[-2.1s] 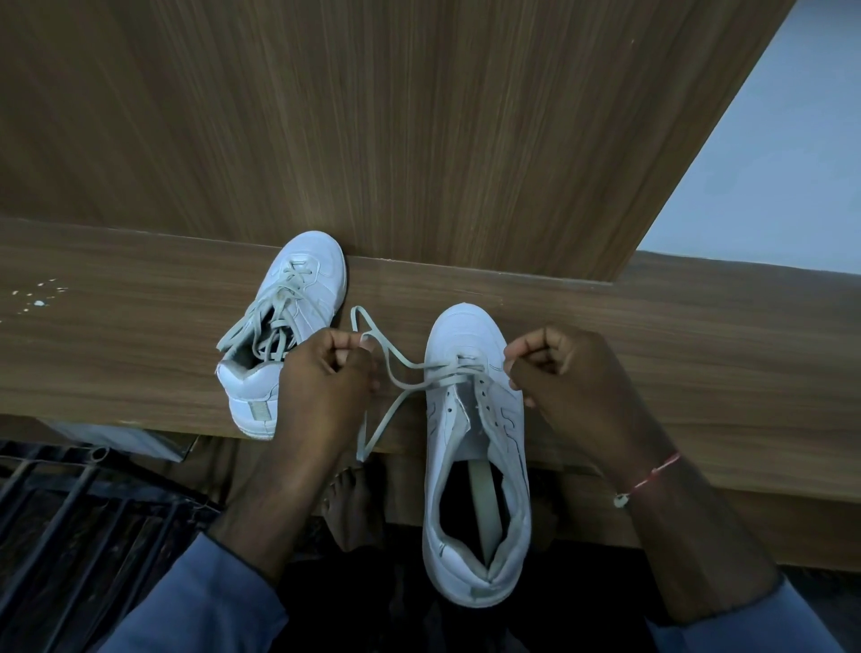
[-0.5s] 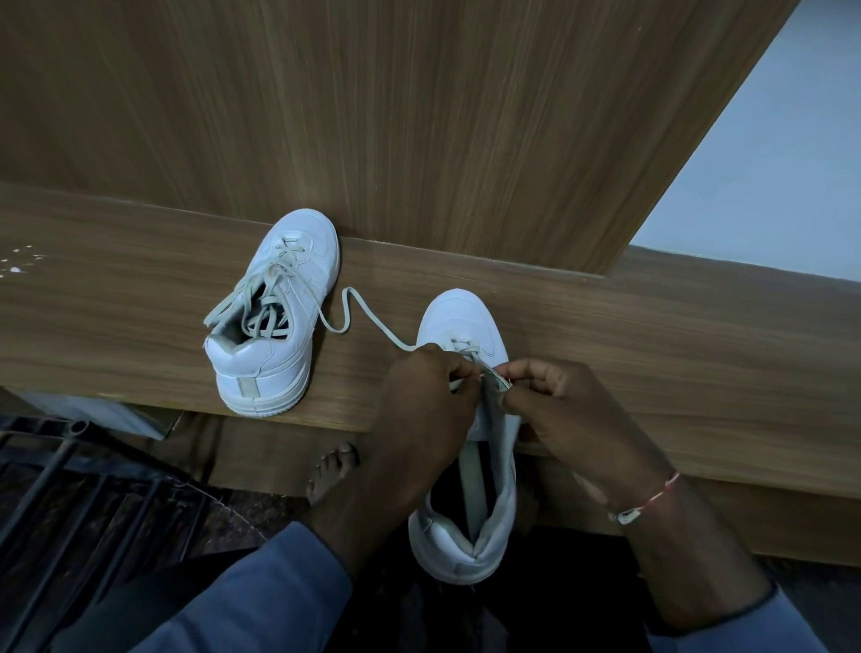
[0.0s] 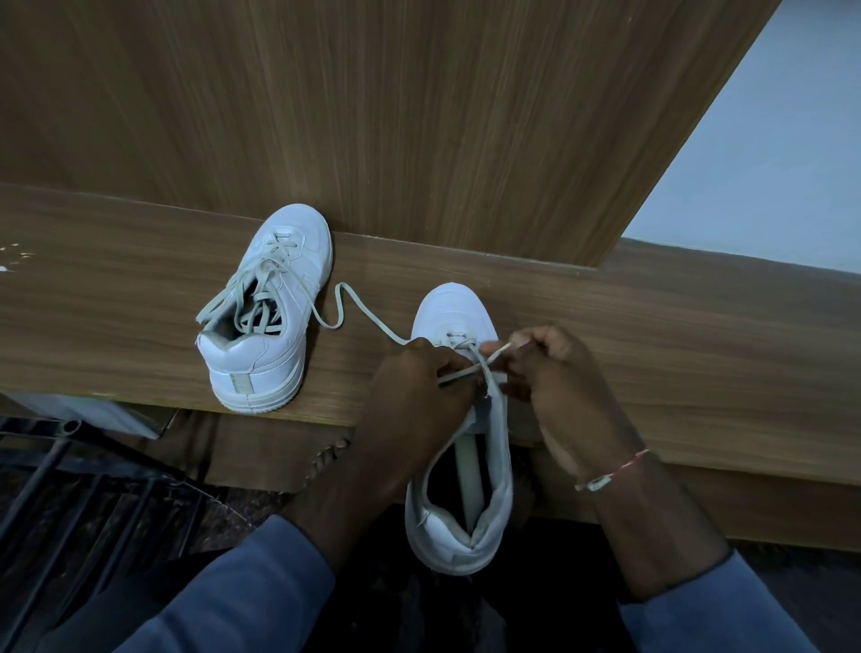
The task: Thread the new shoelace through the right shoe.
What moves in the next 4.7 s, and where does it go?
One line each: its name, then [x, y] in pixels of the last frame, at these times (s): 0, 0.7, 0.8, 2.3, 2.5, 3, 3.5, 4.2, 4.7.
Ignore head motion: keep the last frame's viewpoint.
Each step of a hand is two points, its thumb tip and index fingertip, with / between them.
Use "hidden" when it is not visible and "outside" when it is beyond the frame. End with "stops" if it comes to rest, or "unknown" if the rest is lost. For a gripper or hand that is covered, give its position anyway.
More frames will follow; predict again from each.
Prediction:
white shoelace: [457, 364] [508, 353] [480, 371] [510, 374] [523, 360] [505, 368] [459, 349] [455, 349] [486, 322]
left hand: [478, 373]/[482, 368] [476, 390]/[467, 361] [473, 390]/[469, 362] [468, 380]/[462, 355] [460, 373]/[464, 343] [451, 350]/[447, 355] [400, 299]/[408, 287] [467, 357]/[484, 347] [473, 318]/[486, 319]
right hand: [515, 336]/[502, 344] [598, 290]/[609, 313] [566, 300]/[589, 340] [561, 302]/[569, 329] [595, 281]/[608, 305] [540, 333]/[546, 353] [447, 366]/[469, 325] [467, 334]/[452, 315] [527, 293]/[511, 306]

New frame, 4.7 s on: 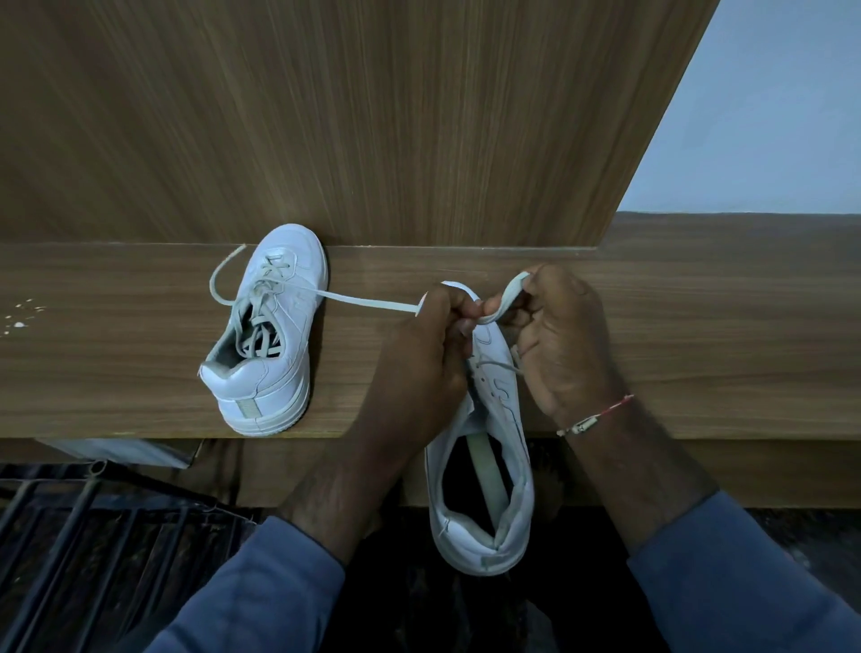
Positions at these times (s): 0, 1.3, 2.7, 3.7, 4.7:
white shoelace: [478, 319] [463, 334] [427, 344] [418, 329] [447, 336]
left hand: [464, 316]/[477, 316] [472, 337]/[479, 339] [456, 404]/[464, 390] [437, 382]/[450, 371] [423, 335]/[428, 348]
right hand: [517, 284]/[500, 299] [471, 324]/[455, 316] [467, 349]/[476, 345] [461, 359]/[474, 366] [468, 343]/[471, 344]

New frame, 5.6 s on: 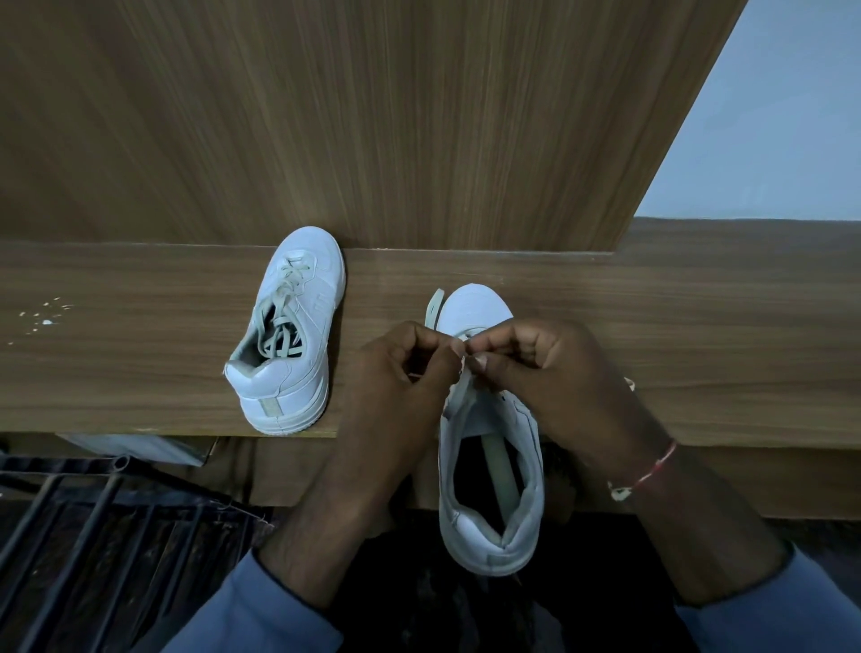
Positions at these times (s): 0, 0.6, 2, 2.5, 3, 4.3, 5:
white shoelace: [461, 342] [505, 378] [481, 359] [486, 350] [493, 373] [488, 379] [473, 365]
left hand: [455, 340]/[461, 355] [498, 385]/[496, 383] [485, 380]/[492, 367] unknown
right hand: [471, 360]/[461, 348] [527, 324]/[525, 330] [474, 388]/[482, 434] [465, 368]/[534, 432] [487, 324]/[506, 405] [508, 357]/[468, 320] [478, 357]/[470, 356]

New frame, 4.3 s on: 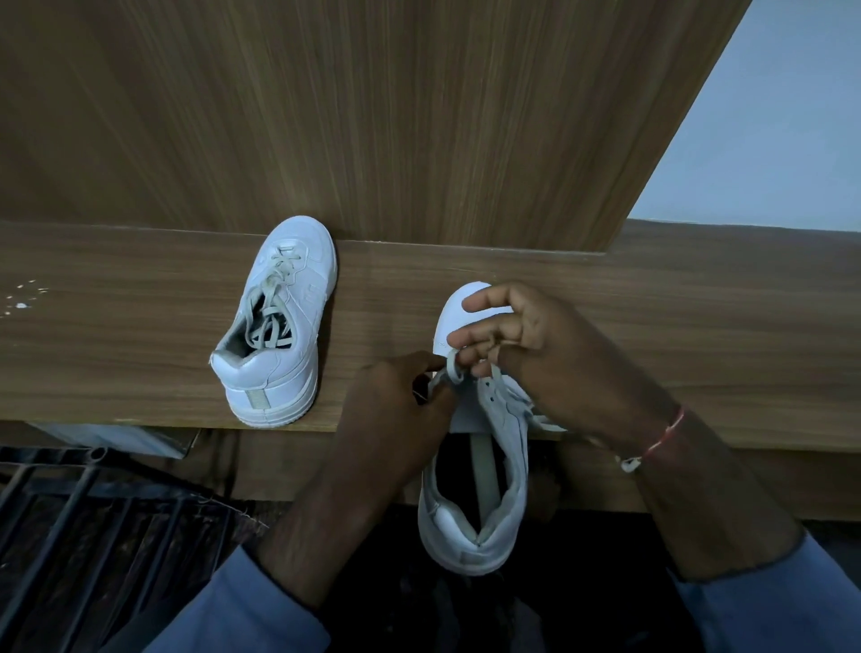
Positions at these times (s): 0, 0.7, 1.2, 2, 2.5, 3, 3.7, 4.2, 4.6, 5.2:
white sneaker, partly laced: [475, 425] [475, 425] [474, 428] [471, 426] [472, 426] [475, 425] [444, 424] [446, 423] [448, 421] [466, 416]
white shoelace: [482, 374] [467, 360] [476, 352] [471, 366] [449, 369] [428, 344] [412, 342] [405, 344] [430, 371] [449, 345]
left hand: [448, 377]/[456, 381] [445, 367]/[462, 382] [456, 353]/[469, 378] [430, 389]/[420, 412] [381, 301]/[399, 317] [365, 268]/[375, 286] [372, 294]/[373, 315] [418, 334]/[401, 331] [444, 381]/[418, 404] [442, 358]/[430, 370]
right hand: [503, 354]/[463, 314] [472, 352]/[465, 352] [465, 356]/[458, 367] [462, 378]/[469, 366] [470, 372]/[464, 371] [477, 343]/[485, 317] [483, 351]/[469, 347] [461, 362]/[476, 382] [449, 360]/[470, 385] [473, 349]/[481, 361]

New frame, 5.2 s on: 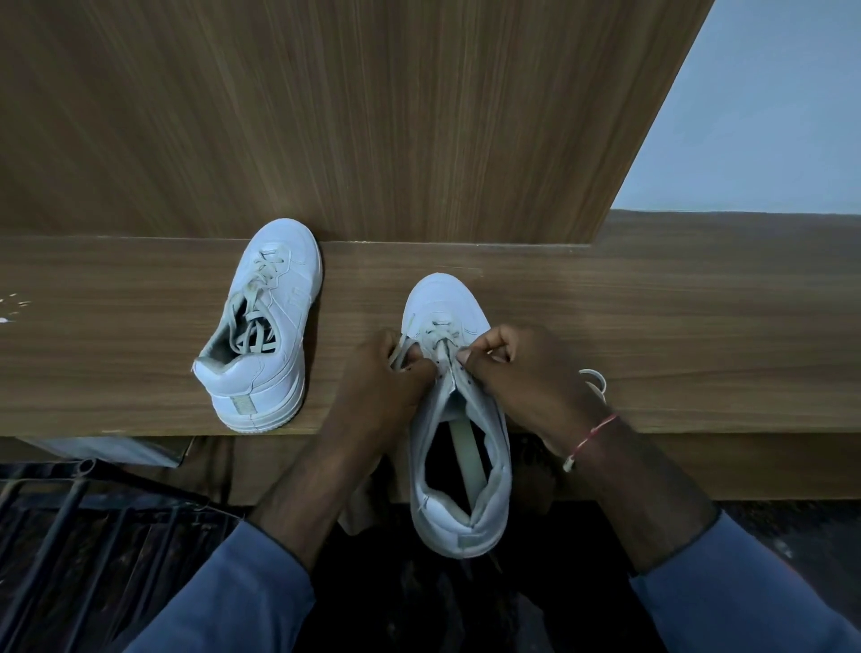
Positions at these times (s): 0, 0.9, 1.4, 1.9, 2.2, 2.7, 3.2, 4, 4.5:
white shoelace: [433, 343] [431, 343] [476, 308] [438, 320] [434, 324] [432, 329] [436, 346] [405, 350] [411, 352]
left hand: [427, 356]/[414, 369] [437, 354]/[414, 373] [443, 332]/[426, 284] [381, 332]/[363, 304] [400, 317]/[414, 327] [416, 303]/[412, 354] [435, 319]/[443, 360] [421, 355]/[419, 367] [427, 366]/[417, 364]
right hand: [458, 346]/[466, 358] [452, 356]/[459, 357] [491, 312]/[489, 283] [512, 315]/[498, 312] [455, 327]/[448, 328] [446, 315]/[438, 334] [438, 335]/[436, 359] [461, 411]/[440, 367] [450, 380]/[442, 371]

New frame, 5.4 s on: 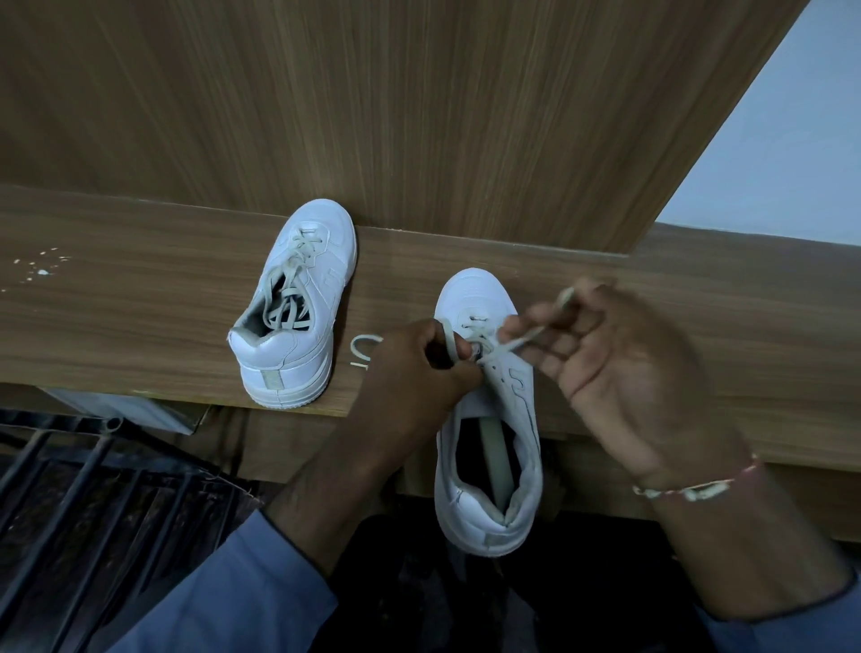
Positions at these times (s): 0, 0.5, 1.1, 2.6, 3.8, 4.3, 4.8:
white shoelace: [491, 349] [474, 345] [540, 327] [516, 314] [494, 351] [482, 345] [481, 338]
left hand: [475, 365]/[472, 356] [477, 370]/[470, 360] [474, 373]/[461, 368] [475, 332]/[470, 316] [486, 361]/[491, 360] [504, 380]/[496, 390] [497, 372]/[496, 380]
right hand: [569, 280]/[568, 301] [513, 336]/[507, 362] [648, 232]/[647, 271] [536, 295]/[496, 308] [501, 382]/[505, 377] [515, 390]/[509, 385] [520, 372]/[503, 378]

